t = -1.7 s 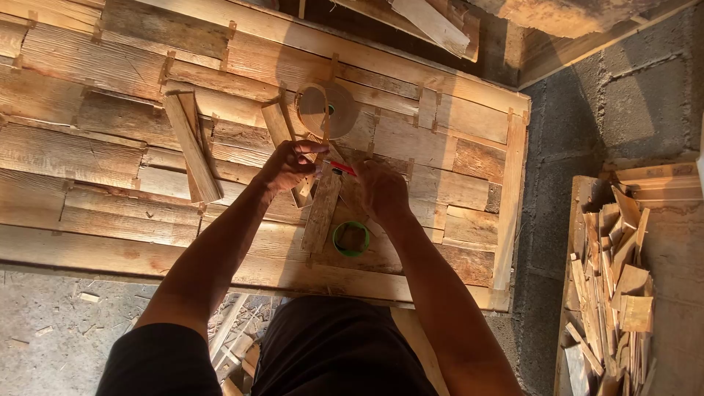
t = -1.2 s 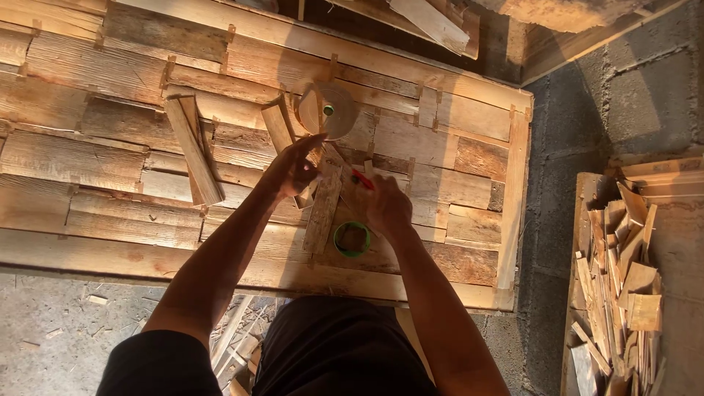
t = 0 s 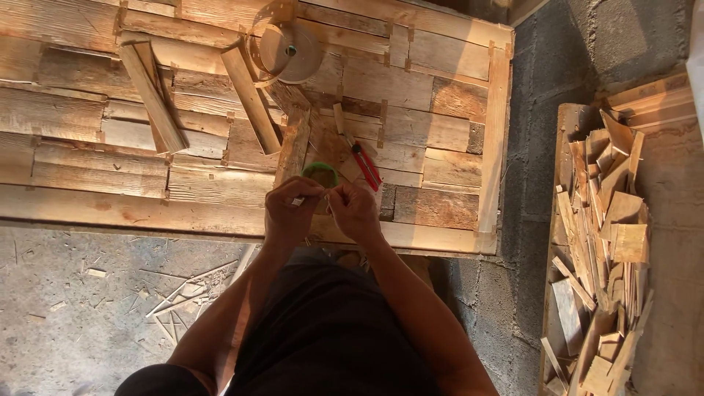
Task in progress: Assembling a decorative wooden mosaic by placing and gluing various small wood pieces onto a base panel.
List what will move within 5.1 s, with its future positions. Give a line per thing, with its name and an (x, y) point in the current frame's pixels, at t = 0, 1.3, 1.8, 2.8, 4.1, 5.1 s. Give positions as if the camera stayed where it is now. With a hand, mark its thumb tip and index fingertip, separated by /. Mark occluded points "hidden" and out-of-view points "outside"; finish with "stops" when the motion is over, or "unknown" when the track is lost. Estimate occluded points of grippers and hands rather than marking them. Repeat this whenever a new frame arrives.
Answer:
strip of brown paper tape: (322, 195) (318, 179) (314, 177) (320, 179) (315, 191) (345, 183)
left hand: (321, 193)/(319, 192) (303, 176)/(292, 167) (324, 175)/(293, 174) (302, 171)/(302, 168) (311, 194)/(310, 206) (334, 196)/(335, 198)
right hand: (329, 192)/(328, 199) (335, 180)/(337, 188) (330, 182)/(339, 187) (337, 179)/(343, 182) (321, 178)/(344, 169) (361, 173)/(360, 170)

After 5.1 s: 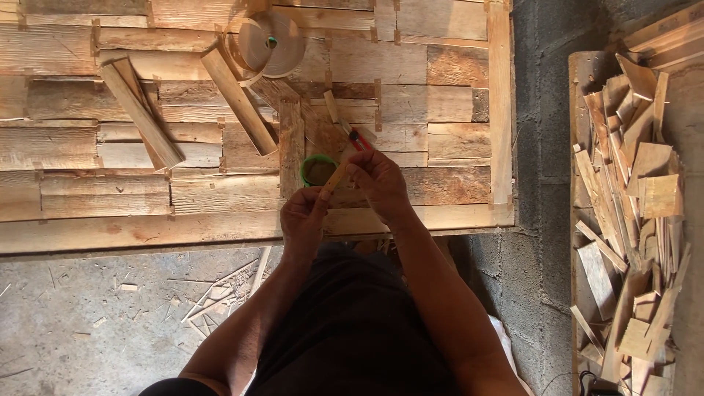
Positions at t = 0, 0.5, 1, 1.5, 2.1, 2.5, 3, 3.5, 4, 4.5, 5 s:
red utility knife: (360, 141) (360, 141) (362, 151) (357, 145) (392, 176) (383, 195) (378, 197) (375, 197) (357, 193) (367, 191) (367, 191)
strip of brown paper tape: (336, 179) (342, 184) (329, 179) (311, 181) (335, 164) (349, 179) (348, 181) (346, 178) (339, 185) (382, 191) (444, 202)
short piece of brown paper tape: hidden hidden hidden hidden hidden hidden hidden hidden hidden (372, 150) (450, 163)
left hand: (326, 194)/(327, 195) (335, 193)/(325, 181) (329, 201)/(329, 190) (313, 203)/(312, 190) (333, 185)/(335, 166) (348, 193)/(357, 169) (345, 194)/(356, 172) (341, 191)/(349, 168) (344, 191)/(328, 147) (385, 186)/(373, 149) (457, 209)/(450, 160)
right hand: (350, 167)/(350, 164) (353, 172)/(358, 158) (369, 155)/(371, 149) (363, 162)/(370, 145) (402, 184)/(401, 174) (400, 204)/(397, 195) (401, 209)/(394, 196) (389, 214)/(386, 202) (355, 200)/(362, 194) (395, 184)/(383, 180) (434, 206)/(436, 200)

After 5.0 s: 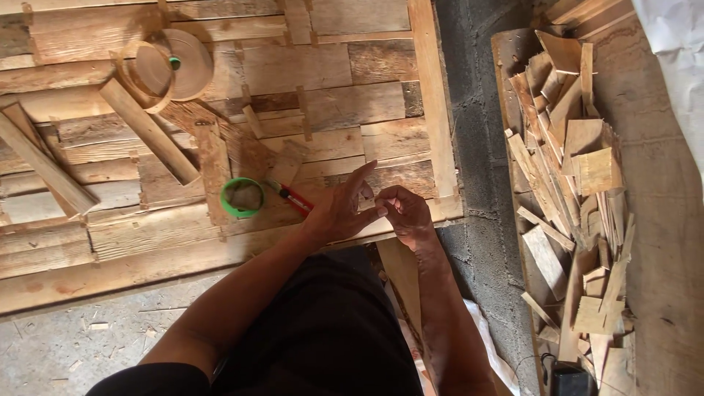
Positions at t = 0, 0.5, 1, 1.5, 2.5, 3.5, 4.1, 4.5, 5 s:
strip of brown paper tape: (380, 204) (454, 161) (436, 151) stops
short piece of brown paper tape: (371, 165) (399, 161) (405, 151) (404, 150) (399, 146) stops
left hand: (384, 213)/(372, 161) (396, 194)/(401, 173) (405, 186)/(409, 151) (404, 181)/(413, 152) stops
right hand: (376, 207)/(378, 200) (459, 172)/(463, 158) (443, 154)/(436, 150) (445, 163)/(442, 142) (437, 150)/(434, 153) (432, 152)/(434, 150) (429, 156)/(430, 149) (430, 150)/(426, 138) (435, 154)/(443, 124)

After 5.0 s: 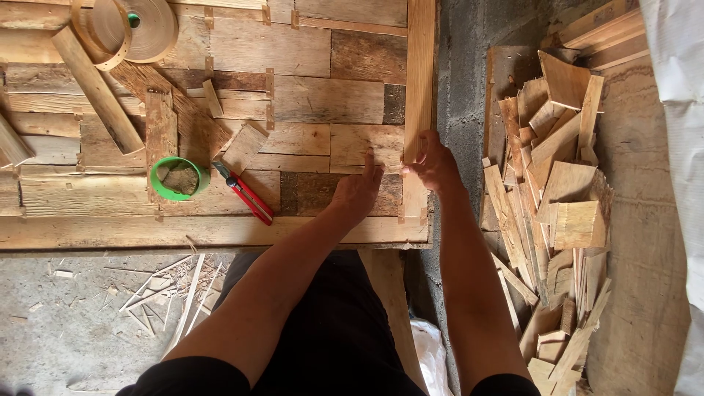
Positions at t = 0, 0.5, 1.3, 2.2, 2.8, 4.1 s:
short piece of brown paper tape: (368, 153) (367, 155) (368, 156) (368, 157) (372, 155) (336, 194)
left hand: (365, 190)/(380, 162) (362, 192)/(376, 166) (363, 193)/(379, 163) (367, 194)/(378, 163) (365, 193)/(381, 164) (321, 179)/(331, 152)
right hand: (405, 169)/(420, 137) (397, 165)/(421, 140) (396, 179)/(424, 144) (398, 167)/(427, 144) (400, 205)/(429, 175) (336, 209)/(347, 189)

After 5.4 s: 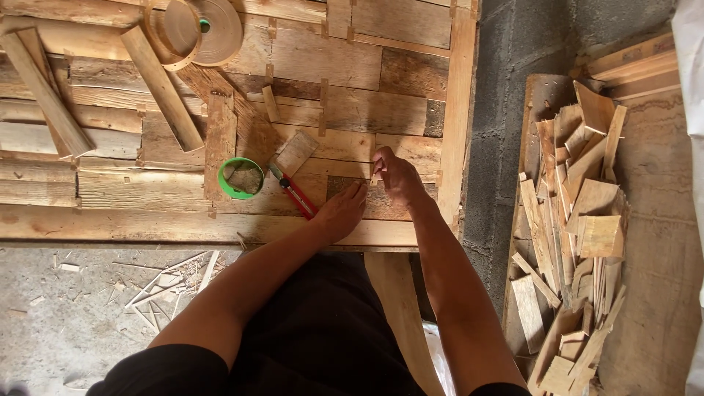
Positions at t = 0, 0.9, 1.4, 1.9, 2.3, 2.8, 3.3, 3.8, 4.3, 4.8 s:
right hand: (382, 171)/(377, 161) (377, 168)/(377, 156) (370, 171)/(375, 155) (371, 167)/(378, 149) (370, 168)/(385, 156) (370, 172)/(385, 156) (369, 192)/(384, 153) (369, 179)/(388, 150) (369, 183)/(386, 159) (373, 208)/(381, 184)

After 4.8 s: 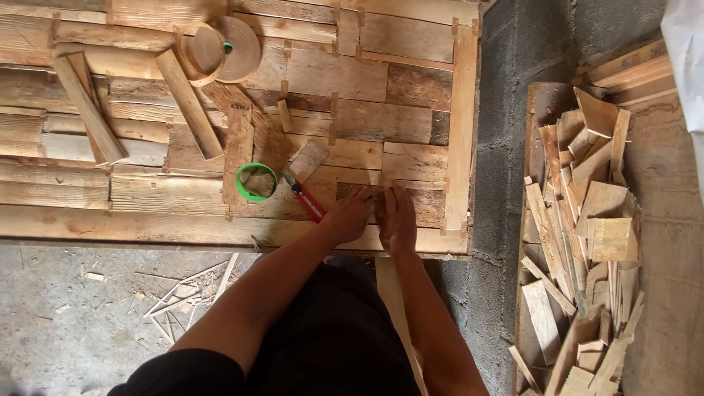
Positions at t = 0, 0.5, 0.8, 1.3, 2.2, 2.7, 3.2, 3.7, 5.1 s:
red utility knife: (305, 198) (305, 198) (305, 198) (305, 198) (305, 198) (305, 198) (305, 198) (305, 198) (304, 183)
left hand: (363, 219)/(370, 209) (326, 205)/(326, 192) (231, 175)/(226, 166) (211, 167)/(203, 159) (243, 174)/(218, 155) (256, 172)/(226, 157) (245, 174)/(227, 154) (234, 166)/(226, 158) (198, 51)/(198, 45)
right hand: (379, 211)/(387, 187) (364, 227)/(378, 203) (324, 211)/(330, 190) (304, 209)/(311, 185) (391, 145)/(401, 129) (408, 123)/(427, 101) (408, 118)/(427, 98) (352, 176)/(358, 160) (309, 196)/(312, 190)

